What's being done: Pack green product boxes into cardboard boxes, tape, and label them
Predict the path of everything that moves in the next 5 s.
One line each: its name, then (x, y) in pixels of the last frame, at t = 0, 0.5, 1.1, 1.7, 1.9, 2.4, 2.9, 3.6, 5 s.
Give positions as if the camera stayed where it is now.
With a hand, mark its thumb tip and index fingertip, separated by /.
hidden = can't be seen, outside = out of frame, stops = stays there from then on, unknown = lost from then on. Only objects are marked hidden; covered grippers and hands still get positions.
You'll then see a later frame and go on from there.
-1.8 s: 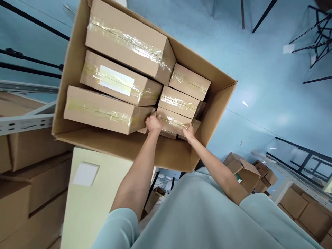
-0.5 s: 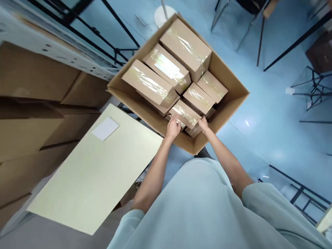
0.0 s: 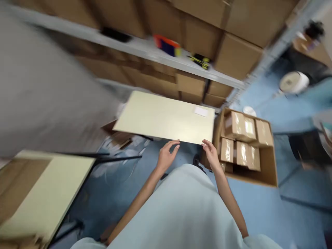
left hand: (178, 145)/(180, 143) outside outside outside outside outside outside outside outside
right hand: (203, 143)/(202, 140) (14, 220)/(37, 203) outside outside outside outside outside outside outside

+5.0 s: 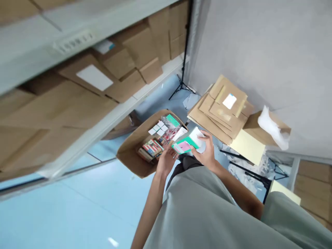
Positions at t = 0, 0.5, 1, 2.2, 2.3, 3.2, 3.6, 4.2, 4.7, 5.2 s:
green product box with pink picture: (187, 144) (255, 172) (290, 225) (305, 237) (303, 234) (311, 244) (315, 243) (318, 243) stops
left hand: (170, 146)/(171, 146) (253, 171)/(251, 168) (300, 223)/(294, 219) (313, 230)/(309, 226) (312, 229)/(307, 225) outside/(320, 241) outside/(328, 243) outside outside/(330, 238) outside
right hand: (190, 146)/(197, 138) (286, 204)/(297, 201) outside outside outside outside outside outside outside outside

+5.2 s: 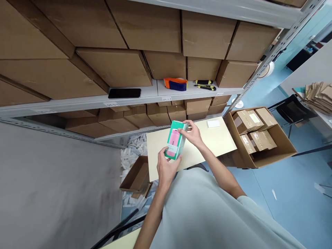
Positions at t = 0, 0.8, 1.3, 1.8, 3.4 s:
green product box with pink picture: (176, 140) (174, 140) (175, 140) (171, 154) (156, 144)
left hand: (180, 155)/(167, 147) (178, 153)/(166, 147) (167, 151)/(167, 149) unknown
right hand: (177, 129)/(182, 124) (176, 132)/(179, 124) (176, 134)/(178, 123) (170, 167)/(172, 160) (155, 136)/(155, 133)

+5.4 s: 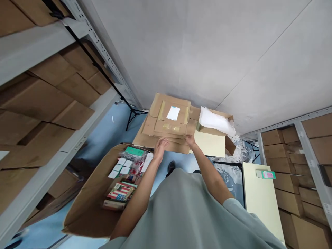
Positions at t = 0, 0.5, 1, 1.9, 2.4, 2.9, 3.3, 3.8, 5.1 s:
left hand: (166, 139)/(165, 138) (167, 132)/(166, 131) (168, 128)/(169, 130) (170, 134)/(167, 134) (166, 134)/(166, 135) (169, 135)/(167, 136) (168, 138)/(165, 141) (163, 145)/(160, 147) (159, 143)/(155, 143)

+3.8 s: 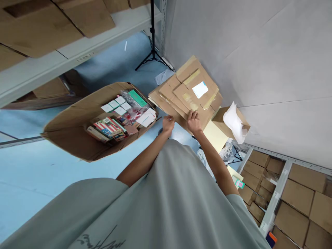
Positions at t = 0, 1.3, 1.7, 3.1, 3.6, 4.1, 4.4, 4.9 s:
small folding cardboard box with white label and old tape: (200, 89) (200, 89) (200, 89) (198, 96) (206, 96) (225, 147) (234, 177) (236, 216)
left hand: (176, 117)/(173, 117) (174, 113)/(170, 111) (172, 116)/(167, 115) (174, 118)/(170, 116) (173, 113)/(174, 112) (201, 124)/(200, 116) (228, 160)/(228, 152) (236, 201)/(237, 198)
right hand: (188, 120)/(192, 111) (190, 124)/(193, 113) (192, 123)/(193, 114) (187, 114)/(195, 108) (200, 118)/(204, 109) (225, 164)/(220, 156) (229, 199)/(223, 190) (221, 224)/(220, 222)

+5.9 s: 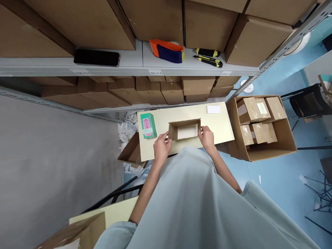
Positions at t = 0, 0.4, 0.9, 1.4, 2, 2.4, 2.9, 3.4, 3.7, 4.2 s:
orange and blue tape dispenser: (168, 51) (168, 51) (168, 51) (168, 51) (168, 51) (168, 51) (160, 44) (161, 52) (189, 108) (192, 135)
left hand: (170, 140)/(172, 133) (174, 138)/(176, 132) (179, 137)/(180, 130) (175, 132)/(172, 124) (175, 129)/(176, 128) (175, 125)/(175, 126) (162, 67)/(168, 65) (166, 88)/(166, 84) (187, 122)/(186, 121) (186, 135)/(183, 131)
right hand: (200, 130)/(199, 128) (194, 131)/(192, 129) (196, 140)/(198, 128) (198, 128)/(197, 120) (194, 124)/(194, 123) (194, 122)/(193, 121) (165, 56)/(167, 47) (171, 67)/(171, 60) (187, 117)/(188, 113) (193, 140)/(196, 138)

